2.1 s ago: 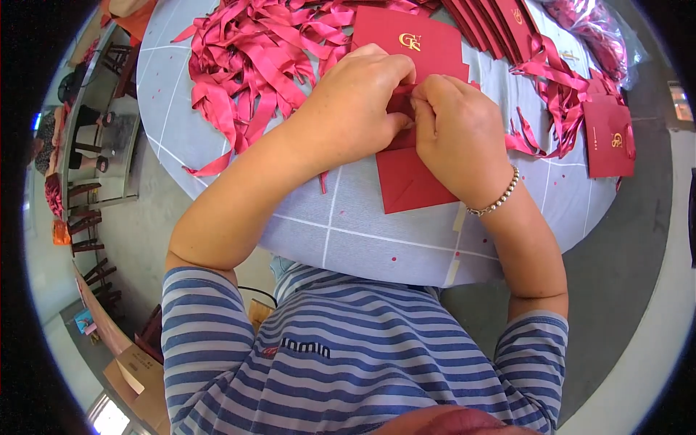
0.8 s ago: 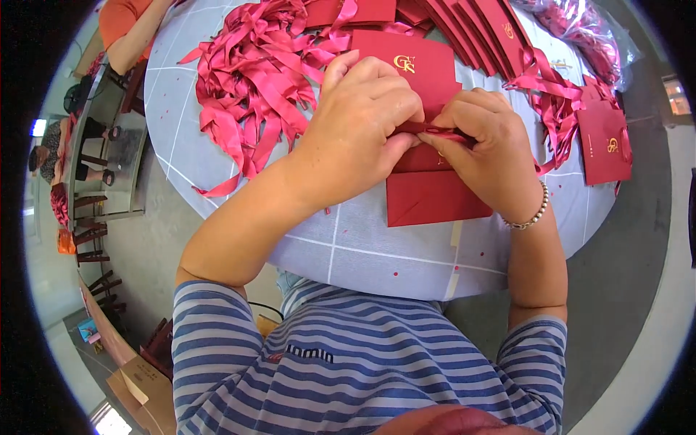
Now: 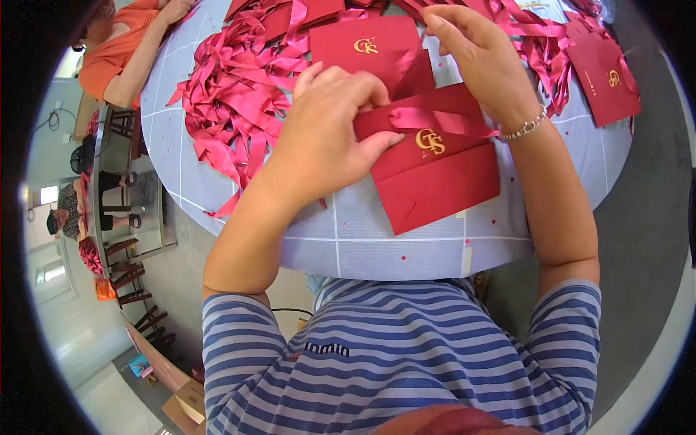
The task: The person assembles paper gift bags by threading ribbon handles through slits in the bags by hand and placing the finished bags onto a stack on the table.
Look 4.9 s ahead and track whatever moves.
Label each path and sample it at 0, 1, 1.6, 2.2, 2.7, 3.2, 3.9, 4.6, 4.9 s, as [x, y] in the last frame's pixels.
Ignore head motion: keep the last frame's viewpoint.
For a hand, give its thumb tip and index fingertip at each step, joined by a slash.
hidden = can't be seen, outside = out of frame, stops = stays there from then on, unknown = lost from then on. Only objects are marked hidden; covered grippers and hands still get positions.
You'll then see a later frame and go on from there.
red paper gift bag with gold logo: [432, 156] [398, 158] [387, 149] [389, 158] [393, 170] [390, 169] [397, 164] [397, 179] [405, 164]
pink satin ribbon handle: [468, 127] [413, 104] [440, 69] [435, 83] [420, 179] [431, 144] [422, 144] [418, 144] [417, 144]
left hand: [386, 140]/[381, 105] [378, 104]/[374, 101] [366, 100]/[361, 101] [374, 106]/[362, 112] [376, 140]/[366, 125] [375, 135]/[367, 122] [380, 123]/[372, 113] [390, 131]/[389, 124] [389, 119]/[384, 109]
right hand: [426, 26]/[421, 30] [435, 104]/[433, 93] [490, 45]/[487, 42] [525, 35]/[509, 11] [434, 92]/[422, 77] [424, 83]/[407, 86] [406, 105]/[411, 102] [410, 112]/[414, 113] [414, 109]/[423, 106]

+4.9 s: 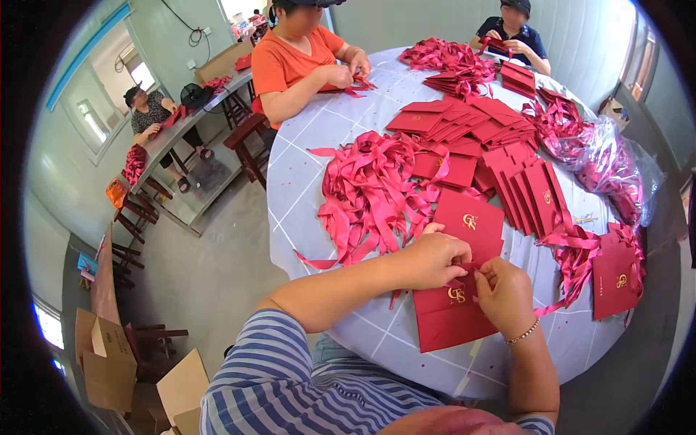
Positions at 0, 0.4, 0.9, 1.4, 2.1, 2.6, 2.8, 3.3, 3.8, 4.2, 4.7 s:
red paper gift bag with gold logo: [454, 308] [452, 313] [453, 319] [451, 322] [448, 339] [460, 319] stops
pink satin ribbon handle: [467, 299] [465, 298] [479, 321] [477, 329] [470, 351] [488, 302] stops
left hand: [460, 275]/[460, 267] [453, 288]/[452, 277] [460, 294]/[467, 283] [462, 300]/[462, 293] [463, 313]/[462, 310] [473, 302]/[473, 288] [478, 309]/[482, 286] [453, 329]/[454, 307] [460, 318]/[455, 301] [462, 317]/[451, 300] [464, 321]/[446, 298]
right hand: [477, 276]/[483, 276] [469, 281]/[476, 281] [482, 292]/[489, 278] [483, 289]/[495, 289] [483, 314]/[486, 313] [511, 244]/[504, 253] [507, 246]/[501, 254] [505, 247]/[498, 257] stops

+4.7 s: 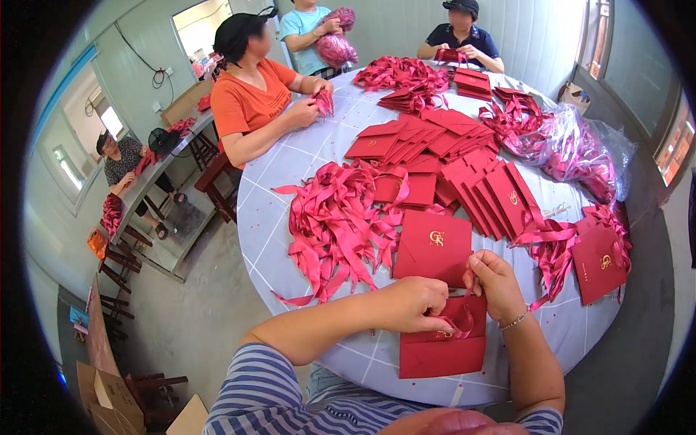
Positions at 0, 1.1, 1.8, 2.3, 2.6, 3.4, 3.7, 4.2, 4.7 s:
red paper gift bag with gold logo: [444, 337] [446, 342] [434, 361] [458, 286] [451, 283] [456, 305] [462, 313] [462, 259] [449, 282]
pink satin ribbon handle: [469, 315] [471, 309] [465, 279] [442, 221] [439, 213] [464, 210] [465, 214] [488, 206] [465, 224]
left hand: [446, 334]/[424, 315] [449, 335]/[424, 323] [460, 349]/[444, 336] [435, 264]/[428, 267] [424, 251]/[423, 252] [428, 272]/[430, 260] [430, 283]/[433, 266] [415, 234]/[413, 217] [434, 271]/[432, 237]

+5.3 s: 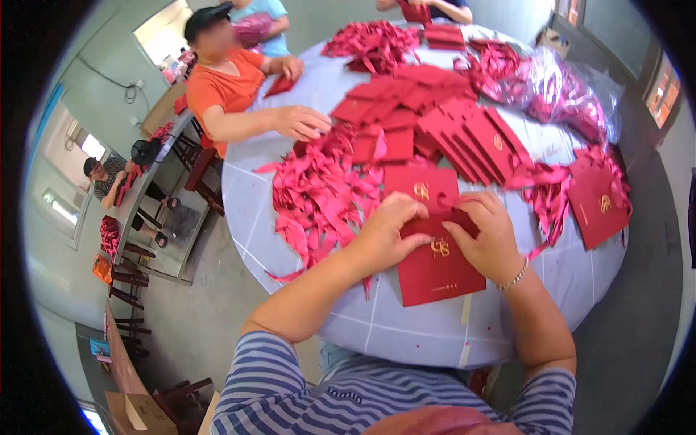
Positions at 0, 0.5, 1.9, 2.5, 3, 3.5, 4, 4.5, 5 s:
red paper gift bag with gold logo: [440, 257] [444, 271] [450, 275] [449, 276] [447, 269] [446, 267] stops
pink satin ribbon handle: [446, 201] [422, 202] [436, 213] [437, 212] [434, 205] stops
pink satin ribbon handle: hidden hidden [523, 163] [520, 159] [509, 196] [508, 195] [509, 187] [501, 198] [500, 199]
left hand: [426, 239]/[422, 215] [421, 250]/[426, 223] [431, 254]/[420, 240] [431, 254]/[420, 240] [425, 245]/[418, 233] [425, 244]/[418, 230] [419, 235]/[422, 227] [411, 227]/[420, 225] [411, 227]/[419, 223]
right hand: [451, 224]/[456, 206] [441, 226]/[453, 228] [509, 190]/[508, 189] [512, 185]/[507, 178] [449, 239]/[446, 232] [444, 239]/[447, 234] [456, 216]/[457, 213] [443, 234]/[446, 231] [434, 235]/[438, 235]

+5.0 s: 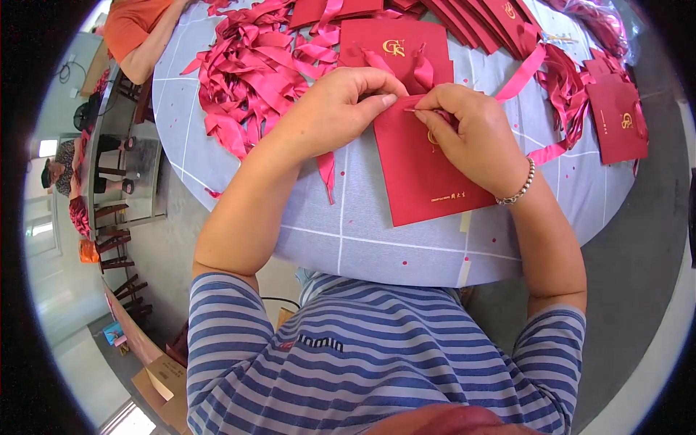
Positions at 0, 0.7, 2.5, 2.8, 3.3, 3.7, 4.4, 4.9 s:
red paper gift bag with gold logo: [433, 161] [427, 161] [460, 193] [459, 199] [433, 166] [424, 160] [420, 164] [418, 157]
pink satin ribbon handle: [422, 72] [427, 66] [425, 95] [420, 100] [443, 95] [443, 88] [439, 93] [425, 88]
pink satin ribbon handle: [520, 78] [516, 87] [498, 178] [495, 178] [491, 150] [423, 125] [487, 116] [497, 84]
left hand: [389, 103]/[400, 98] [398, 114]/[406, 99] [430, 167]/[432, 155] [423, 169]/[437, 156] [396, 113]/[400, 103] [392, 106]/[386, 97] [397, 111]/[376, 109] [399, 95]/[381, 87]
right hand: [424, 114]/[428, 114] [430, 124]/[431, 119] [449, 138]/[458, 142] [448, 146]/[449, 145] [502, 48]/[497, 51] [432, 143]/[441, 129] [507, 104]/[508, 97] [537, 77]/[533, 73]

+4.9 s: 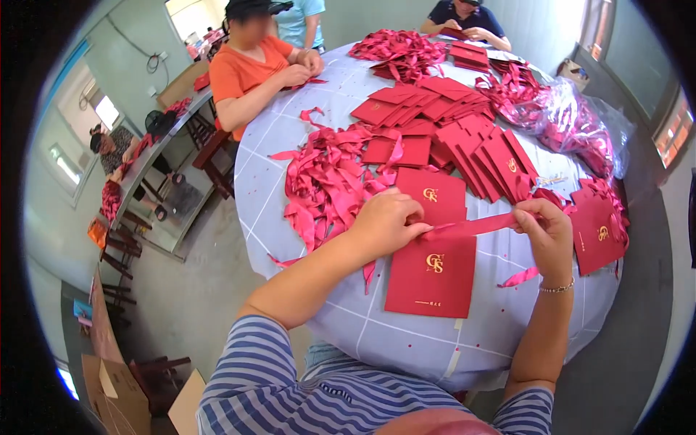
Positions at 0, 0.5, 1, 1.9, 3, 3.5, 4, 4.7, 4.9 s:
red paper gift bag with gold logo: [432, 274] [436, 277] [439, 282] [450, 232] [430, 265] [431, 264] [430, 278] [429, 283] [431, 291]
pink satin ribbon handle: [444, 226] hidden hidden hidden [444, 210] [446, 208] [453, 225] hidden hidden
pink satin ribbon handle: [489, 224] [467, 257] [452, 267] [458, 232] [441, 252] [430, 248] [459, 278] [463, 279] [466, 288]
left hand: [426, 230]/[416, 222] [446, 228]/[437, 223] [443, 268]/[441, 248] [444, 198]/[443, 200] [436, 227]/[435, 224] [439, 223]/[438, 219] [444, 250]/[441, 239] [454, 260]/[447, 247] [458, 268]/[451, 256]
right hand: [515, 216]/[514, 214] [486, 223]/[487, 201] [471, 225]/[463, 229] [489, 212]/[477, 199] [455, 224]/[459, 222] [453, 227]/[455, 225] [460, 250]/[460, 242] [470, 245]/[472, 243] [472, 246]/[471, 256]

